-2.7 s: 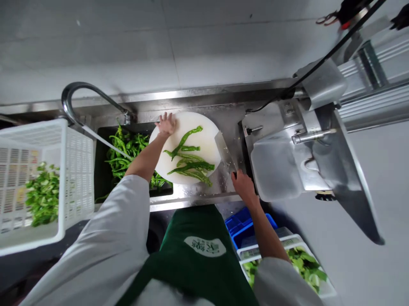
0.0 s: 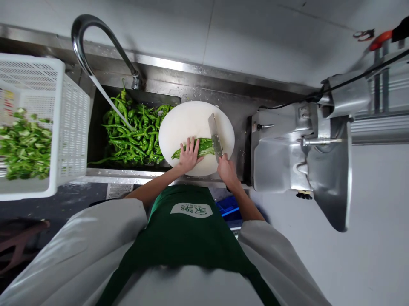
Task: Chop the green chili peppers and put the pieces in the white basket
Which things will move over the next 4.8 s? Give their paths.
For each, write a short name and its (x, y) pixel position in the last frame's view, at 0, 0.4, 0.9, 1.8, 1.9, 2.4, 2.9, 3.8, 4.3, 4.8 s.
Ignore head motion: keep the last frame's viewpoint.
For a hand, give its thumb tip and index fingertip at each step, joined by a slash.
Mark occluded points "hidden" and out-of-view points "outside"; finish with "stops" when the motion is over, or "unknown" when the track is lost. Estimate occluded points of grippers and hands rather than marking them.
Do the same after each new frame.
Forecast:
steel cleaver with black handle: (215, 138) (208, 135) (200, 136) (192, 143) (191, 144) (186, 148) (182, 147) (191, 139) (210, 142) (219, 149)
bunch of green chili peppers: (199, 148) (198, 148) (198, 147) (195, 150) (196, 149) (194, 150) (193, 151) (193, 152) (200, 143) (201, 140)
left hand: (202, 155)/(198, 140) (199, 155)/(195, 139) (195, 157)/(192, 146) (191, 160)/(188, 152) (189, 162)/(187, 155) (185, 164)/(182, 158) (180, 164)/(179, 161) (187, 171)/(182, 157) (207, 151)/(199, 136) (217, 153)/(209, 139)
right hand: (220, 159)/(220, 158) (215, 154)/(215, 154) (210, 155)/(211, 154) (203, 159)/(205, 157) (203, 162)/(205, 160) (199, 165)/(201, 164) (194, 165)/(197, 164) (202, 157)/(205, 156) (217, 163)/(217, 161) (218, 165)/(221, 167)

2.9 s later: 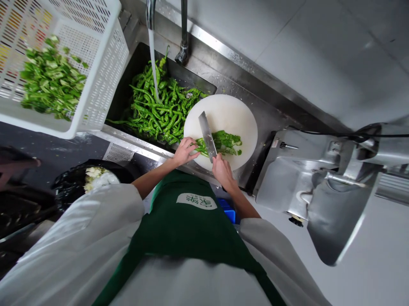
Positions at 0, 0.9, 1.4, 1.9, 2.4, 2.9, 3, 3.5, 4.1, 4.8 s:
steel cleaver with black handle: (208, 137) (219, 132) (235, 141) (240, 151) (233, 151) (108, 101) (94, 95) (183, 120) (239, 154) (125, 91)
bunch of green chili peppers: (217, 144) (216, 145) (225, 139) (229, 136) (235, 138) (64, 61) (38, 52) (1, 51) hidden hidden
small clump of green pepper pieces: hidden hidden hidden hidden (219, 124) (219, 124) (219, 124) (219, 124) (223, 131) (9, 40)
left hand: (199, 153)/(198, 149) (202, 161)/(202, 146) (229, 149)/(226, 131) (237, 154)/(234, 138) (241, 153)/(241, 140) (102, 79)/(77, 54) (81, 70)/(52, 46) (64, 58)/(75, 58) (227, 140)/(234, 132) (28, 23)/(5, 5)
right hand: (214, 158)/(215, 158) (224, 154)/(225, 153) (234, 164)/(234, 162) (234, 166)/(234, 169) (222, 164)/(223, 166) unknown

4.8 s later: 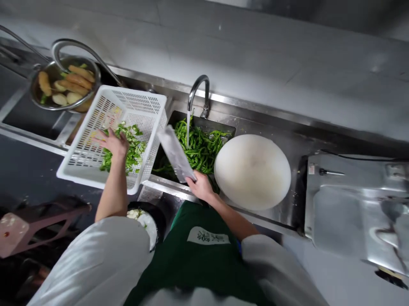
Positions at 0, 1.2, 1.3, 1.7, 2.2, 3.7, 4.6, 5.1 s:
steel cleaver with black handle: (177, 156) (255, 176) stops
right hand: (189, 178)/(193, 182) (247, 194)/(254, 192) stops

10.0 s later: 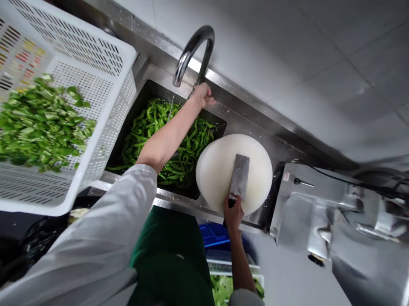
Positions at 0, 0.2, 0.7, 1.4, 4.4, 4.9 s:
left hand: (208, 87)/(211, 90) (194, 123)/(196, 127) (194, 151)/(192, 154) (185, 152)/(182, 154) (191, 138)/(194, 129) (208, 137)/(209, 122)

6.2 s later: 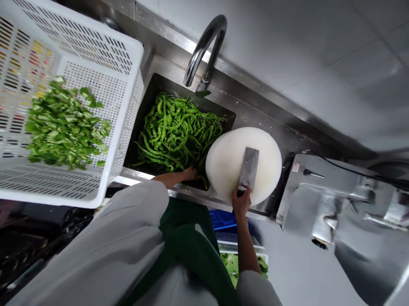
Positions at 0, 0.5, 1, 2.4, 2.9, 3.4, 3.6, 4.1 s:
steel cleaver with black handle: (248, 171) (248, 171) (249, 170) (286, 194) (278, 189) stops
pile of whole green chili peppers: (178, 133) (178, 134) (179, 134) (210, 156) stops
handful of long green chili peppers: hidden hidden (190, 172) (275, 191) (289, 202) (301, 201) stops
right hand: (237, 189)/(244, 186) (237, 189)/(245, 186) (237, 189)/(243, 185) (282, 212)/(277, 202) (273, 209)/(271, 200) stops

